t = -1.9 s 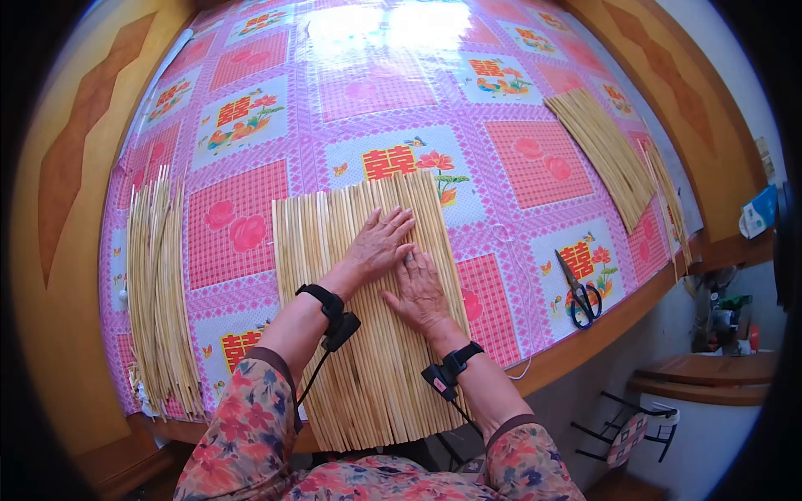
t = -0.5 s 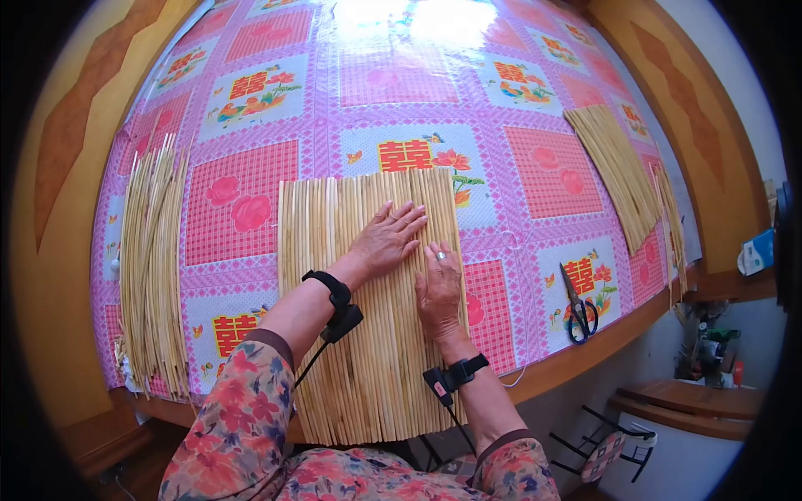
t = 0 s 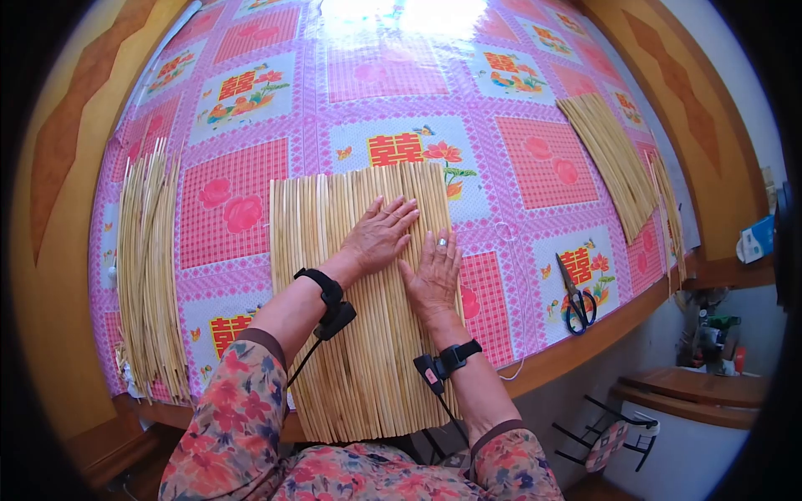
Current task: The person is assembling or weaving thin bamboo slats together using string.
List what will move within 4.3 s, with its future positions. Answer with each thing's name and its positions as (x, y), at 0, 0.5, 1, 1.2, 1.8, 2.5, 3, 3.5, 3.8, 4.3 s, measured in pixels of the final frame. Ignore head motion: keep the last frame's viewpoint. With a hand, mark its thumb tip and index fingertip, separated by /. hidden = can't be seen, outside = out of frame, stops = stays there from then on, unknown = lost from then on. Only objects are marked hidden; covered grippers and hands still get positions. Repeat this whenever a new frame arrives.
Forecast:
white string: (518, 333) (518, 333) (518, 333) (518, 333) (518, 333) (516, 350) (500, 342) (523, 349) (512, 337) (510, 338)

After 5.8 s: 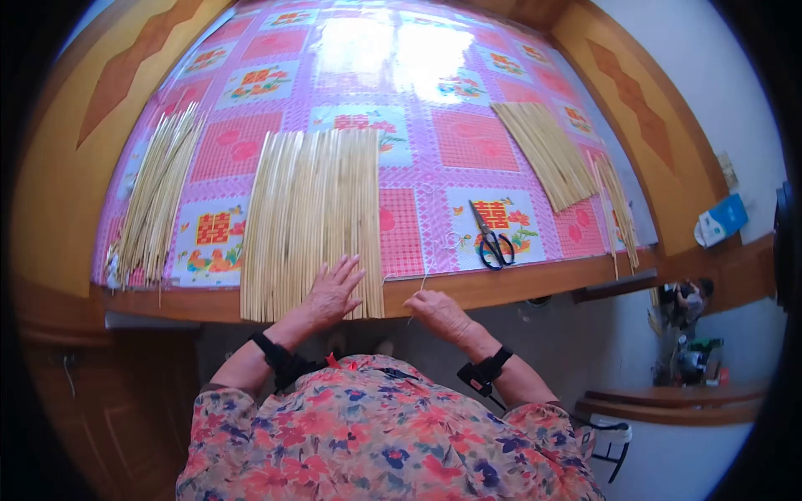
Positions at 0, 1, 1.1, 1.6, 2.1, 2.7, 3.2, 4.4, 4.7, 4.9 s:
left hand: (359, 298)/(360, 277) (363, 365)/(369, 363) (362, 365)/(367, 362) (380, 372)/(383, 367) (423, 379)/(423, 373) (356, 385)/(357, 380) (394, 376)/(393, 369) (307, 371)/(305, 367) (286, 384)/(285, 386) (275, 391)/(274, 391)
right hand: (414, 311)/(409, 304) (398, 374)/(397, 367) (398, 376)/(397, 368) (436, 387)/(433, 380) (427, 271)/(424, 269) (404, 344)/(411, 342) (463, 393)/(465, 388) (402, 343)/(397, 334) (411, 317)/(406, 310) (425, 303)/(422, 300)

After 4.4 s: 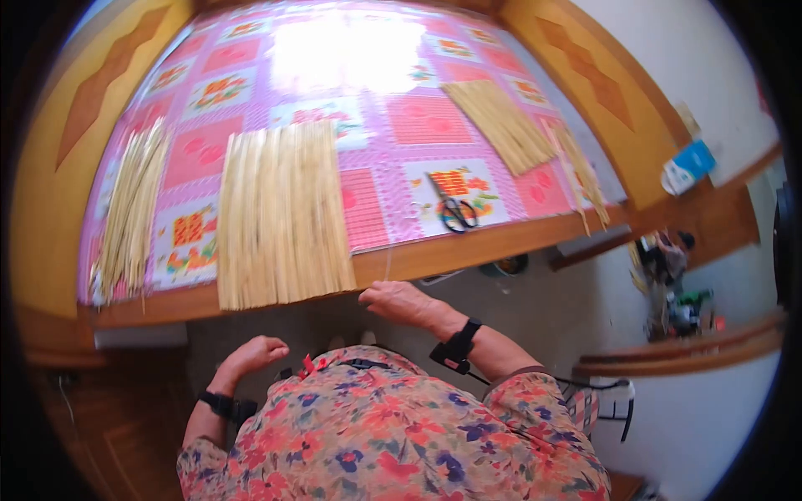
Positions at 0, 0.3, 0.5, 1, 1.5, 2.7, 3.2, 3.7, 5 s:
left hand: (286, 350)/(285, 349) (268, 367)/(269, 371) (260, 377)/(259, 379) (250, 328)/(243, 313) (257, 271)/(250, 247) (248, 255)/(245, 229) (257, 242)/(255, 215) unknown
right hand: (374, 308)/(368, 300) (380, 285)/(375, 278) (394, 271)/(390, 268) (349, 259)/(341, 240) (313, 260)/(310, 230) (308, 244)/(312, 215) (310, 238)/(320, 210) stops

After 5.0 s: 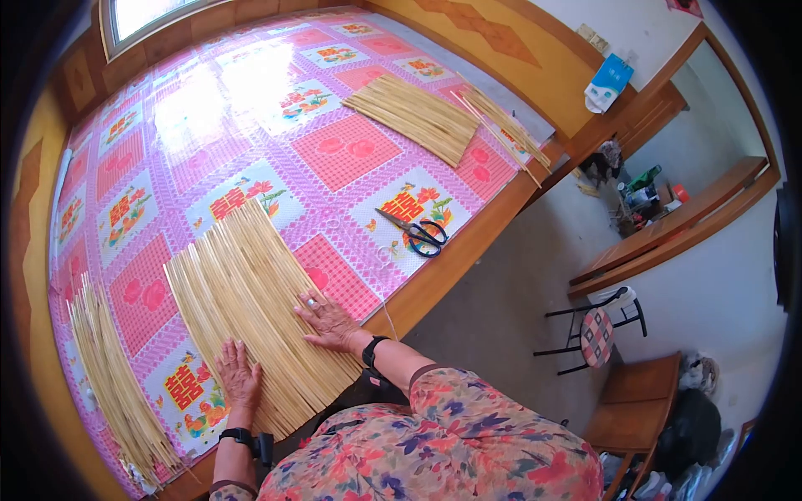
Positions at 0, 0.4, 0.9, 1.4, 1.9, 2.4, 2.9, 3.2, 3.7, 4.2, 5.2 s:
left hand: (257, 366)/(238, 341) (258, 362)/(239, 339) (240, 382)/(221, 362) (247, 399)/(227, 376) (246, 399)/(226, 375) (245, 385)/(228, 361) (250, 374)/(231, 350) (249, 374)/(230, 349) (243, 400)/(223, 377) (232, 413)/(213, 393) (231, 425)/(215, 407)
right hand: (306, 335)/(297, 304) (310, 334)/(299, 304) (306, 332)/(294, 303) (308, 342)/(296, 312) (308, 342)/(296, 312) (301, 346)/(289, 318) (304, 349)/(290, 322) (305, 347)/(290, 322) (324, 351)/(310, 327) (330, 353)/(317, 334) (332, 348)/(317, 329)

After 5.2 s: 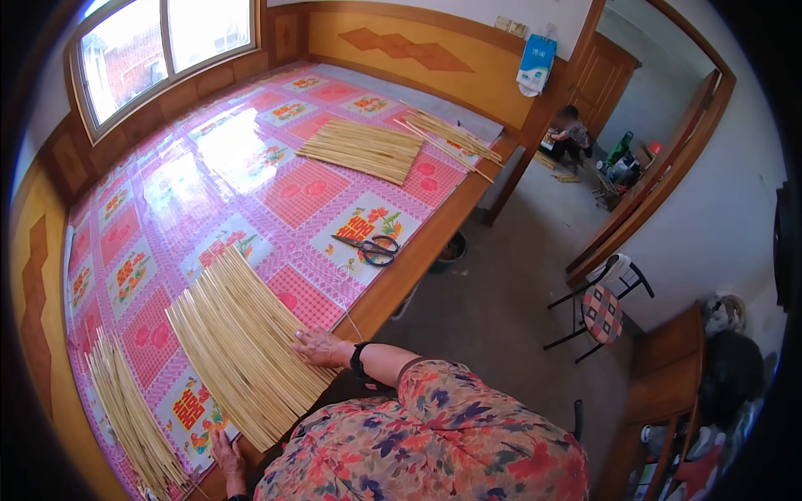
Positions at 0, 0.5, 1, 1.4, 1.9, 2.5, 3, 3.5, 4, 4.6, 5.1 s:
left hand: (234, 443)/(218, 427) (251, 410)/(233, 388) unknown
right hand: (305, 358)/(292, 343) (296, 364)/(281, 344) (296, 359)/(282, 340) (296, 358)/(282, 339) (295, 359)/(281, 339) (281, 358)/(268, 338) (283, 359)/(268, 339) (285, 360)/(270, 340) (284, 358)/(269, 337) (221, 379)/(213, 366) (187, 431)/(183, 422)

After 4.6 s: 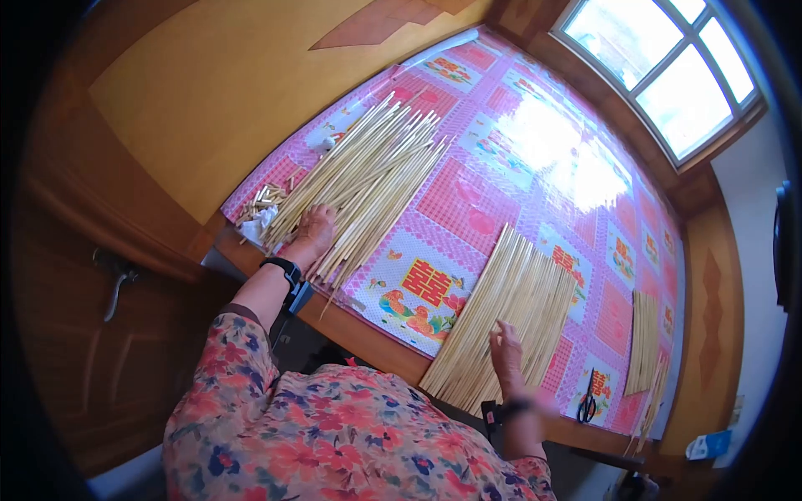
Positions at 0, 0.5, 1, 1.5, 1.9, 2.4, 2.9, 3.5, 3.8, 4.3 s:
bunch of loose bamboo slats: (361, 184) (366, 180) (368, 181) (372, 181) (379, 185) (380, 182) (380, 190) (381, 185) (376, 179) (356, 161)
left hand: (334, 227)/(333, 216) (339, 207)/(334, 196) (327, 192)/(322, 184) (337, 190)/(326, 182) (354, 196)/(351, 196) (369, 190)/(370, 191) (353, 192)/(356, 191) (359, 194)/(361, 196) (367, 189)/(369, 190) (342, 175)/(345, 168)
right hand: (491, 333)/(500, 321) (408, 289)/(412, 278) (391, 232)/(400, 227) (380, 216)/(387, 220) (374, 204)/(379, 210) (376, 192)/(371, 198) (387, 205)/(385, 206) (379, 200)/(378, 204) (369, 190)/(368, 191) (356, 172)/(347, 172)

